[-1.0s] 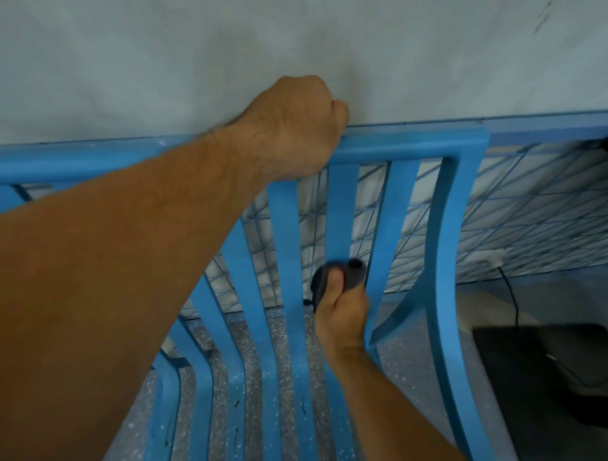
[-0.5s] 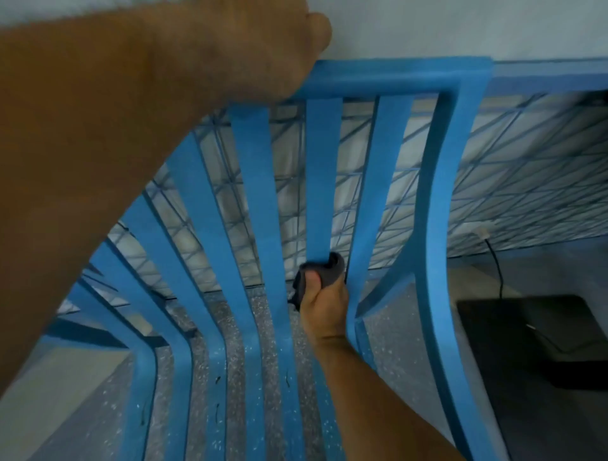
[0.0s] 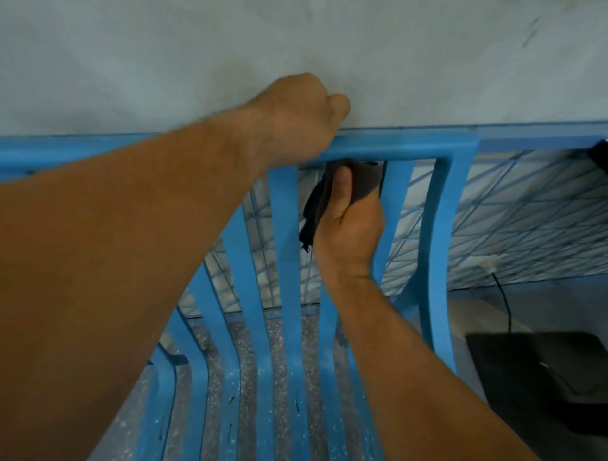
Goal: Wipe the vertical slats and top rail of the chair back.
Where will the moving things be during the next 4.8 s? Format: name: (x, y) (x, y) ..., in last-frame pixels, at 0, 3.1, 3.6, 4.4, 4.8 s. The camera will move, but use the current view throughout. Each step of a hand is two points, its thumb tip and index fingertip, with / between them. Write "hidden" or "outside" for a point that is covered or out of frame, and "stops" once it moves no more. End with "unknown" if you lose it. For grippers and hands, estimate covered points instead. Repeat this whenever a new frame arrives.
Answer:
dark gray cleaning cloth: hidden (241, 212) (261, 320) (247, 278) (178, 216)

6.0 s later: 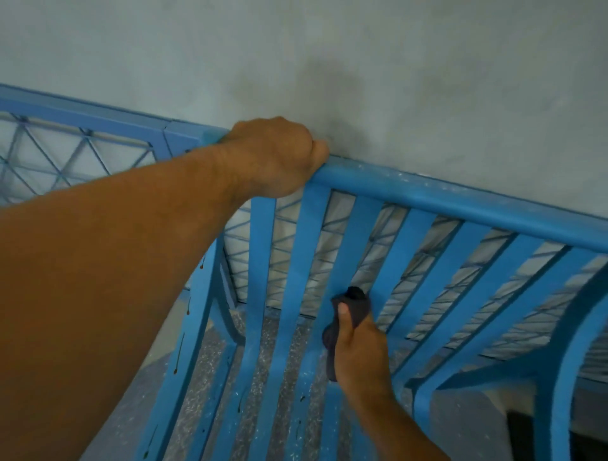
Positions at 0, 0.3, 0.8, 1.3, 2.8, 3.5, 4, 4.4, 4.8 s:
dark gray cleaning cloth: (348, 314) (490, 181) (232, 145) (208, 175) (246, 206) (237, 203) (231, 194) (212, 206) (211, 224)
left hand: (312, 149)/(296, 159) (318, 95)/(309, 124) (124, 139)/(148, 169) (132, 189)/(154, 193) (235, 204)/(208, 203) (230, 197)/(218, 200) (230, 194)/(205, 168) (229, 210)/(214, 214) (227, 229)/(214, 232)
right hand: (344, 304)/(347, 310) (554, 129)/(475, 161) (207, 137)/(256, 154) (203, 227)/(178, 180) (251, 183)/(296, 177) (256, 197)/(295, 173) (251, 166)/(300, 164) (246, 162)/(297, 168) (246, 164)/(297, 165)

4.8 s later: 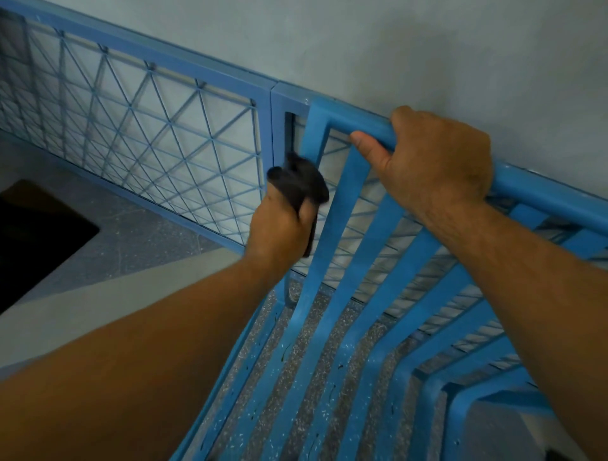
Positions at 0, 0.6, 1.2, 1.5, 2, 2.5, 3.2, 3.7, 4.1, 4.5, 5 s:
dark gray cleaning cloth: (301, 185) (298, 229) (289, 245) (285, 247) (284, 257) (269, 279) (255, 299) (242, 316) (253, 304) (254, 309) (245, 330)
left hand: (316, 192)/(301, 193) (297, 237)/(273, 235) (286, 255)/(269, 242) (292, 258)/(278, 245) (284, 272)/(265, 261) (268, 305)/(257, 307) (255, 327)/(243, 318) (251, 343)/(241, 336) (250, 331)/(243, 309) (248, 328)/(241, 319) (240, 361)/(229, 337)
right hand: (354, 130)/(401, 139) (360, 127)/(401, 134) (280, 200)/(295, 203) (281, 192)/(285, 200) (280, 195)/(284, 202) (274, 242)/(275, 267) (260, 257)/(258, 274) (245, 295)/(258, 279) (260, 274)/(254, 293) (257, 279)/(261, 283) (259, 280)/(262, 285)

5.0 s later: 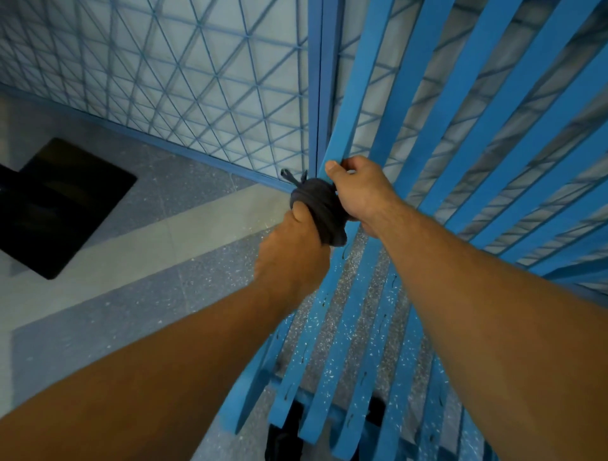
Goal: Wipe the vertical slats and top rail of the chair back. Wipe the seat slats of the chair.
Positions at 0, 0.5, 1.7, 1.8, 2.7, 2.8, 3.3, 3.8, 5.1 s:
dark gray cleaning cloth: (320, 208) (311, 244) (285, 263) (284, 295) (283, 295) (274, 316) (272, 324) (271, 319) (322, 267)
left hand: (320, 237)/(306, 216) (317, 256)/(307, 249) (300, 283)/(288, 285) (301, 291)/(294, 303) (295, 328)/(292, 294) (272, 308)/(285, 301) (254, 309)/(278, 326) (243, 304)/(251, 296) (328, 235)/(347, 245)
right hand: (330, 157)/(330, 167) (328, 157)/(330, 165) (292, 213)/(306, 215) (289, 221)/(303, 224) (302, 280)/(303, 254) (297, 299)/(301, 258) (279, 326)/(288, 291) (296, 321)/(304, 304) (318, 282)/(318, 264)

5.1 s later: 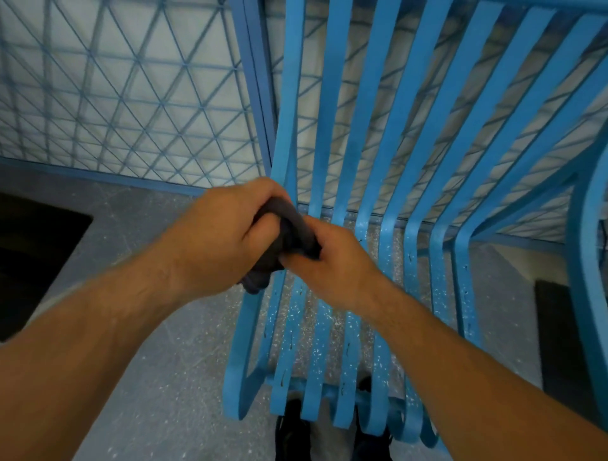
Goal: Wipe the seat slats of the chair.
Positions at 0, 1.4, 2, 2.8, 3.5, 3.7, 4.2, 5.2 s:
dark gray cleaning cloth: (282, 240) (481, 353) (474, 402) (474, 403) (471, 401) (467, 392) (468, 381) (469, 358)
left hand: (279, 208)/(297, 214) (461, 295)/(456, 285) (450, 329)/(442, 321) (421, 328)/(409, 321) (406, 320)/(392, 291) (411, 313)/(390, 281) (394, 312)/(379, 306) (386, 314)/(373, 302)
right hand: (283, 256)/(280, 241) (485, 371)/(491, 359) (464, 431)/(479, 412) (490, 393)/(474, 403) (481, 386)/(475, 397) (487, 371)/(476, 392) (478, 366)/(476, 382) (467, 359)/(478, 362)

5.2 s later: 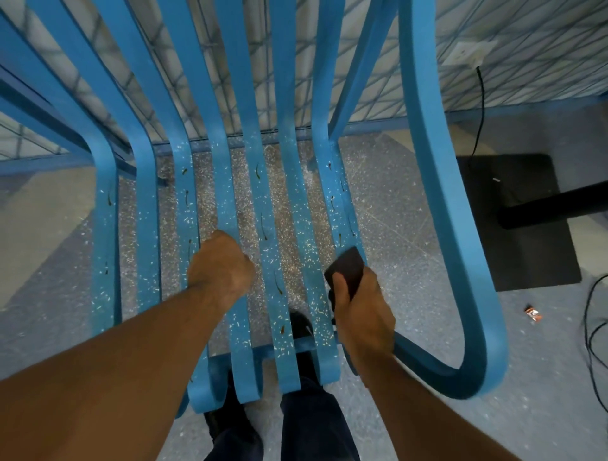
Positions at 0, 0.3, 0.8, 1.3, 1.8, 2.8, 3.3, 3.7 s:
dark gray cleaning cloth: (345, 273) (345, 276) (344, 271) (335, 229) (330, 217) (322, 171) (320, 149) (323, 192)
left hand: (238, 256)/(222, 246) (240, 257)/(221, 243) (241, 258)/(223, 244) (241, 260)/(223, 244) (242, 206)/(228, 215) (237, 197)/(227, 202) stops
right hand: (339, 277)/(358, 273) (336, 267)/(352, 280) (344, 274)/(354, 265) (339, 224)/(350, 227) (337, 196)/(340, 219) (318, 174)/(336, 157) (327, 127)/(330, 140) (318, 179)/(336, 193)

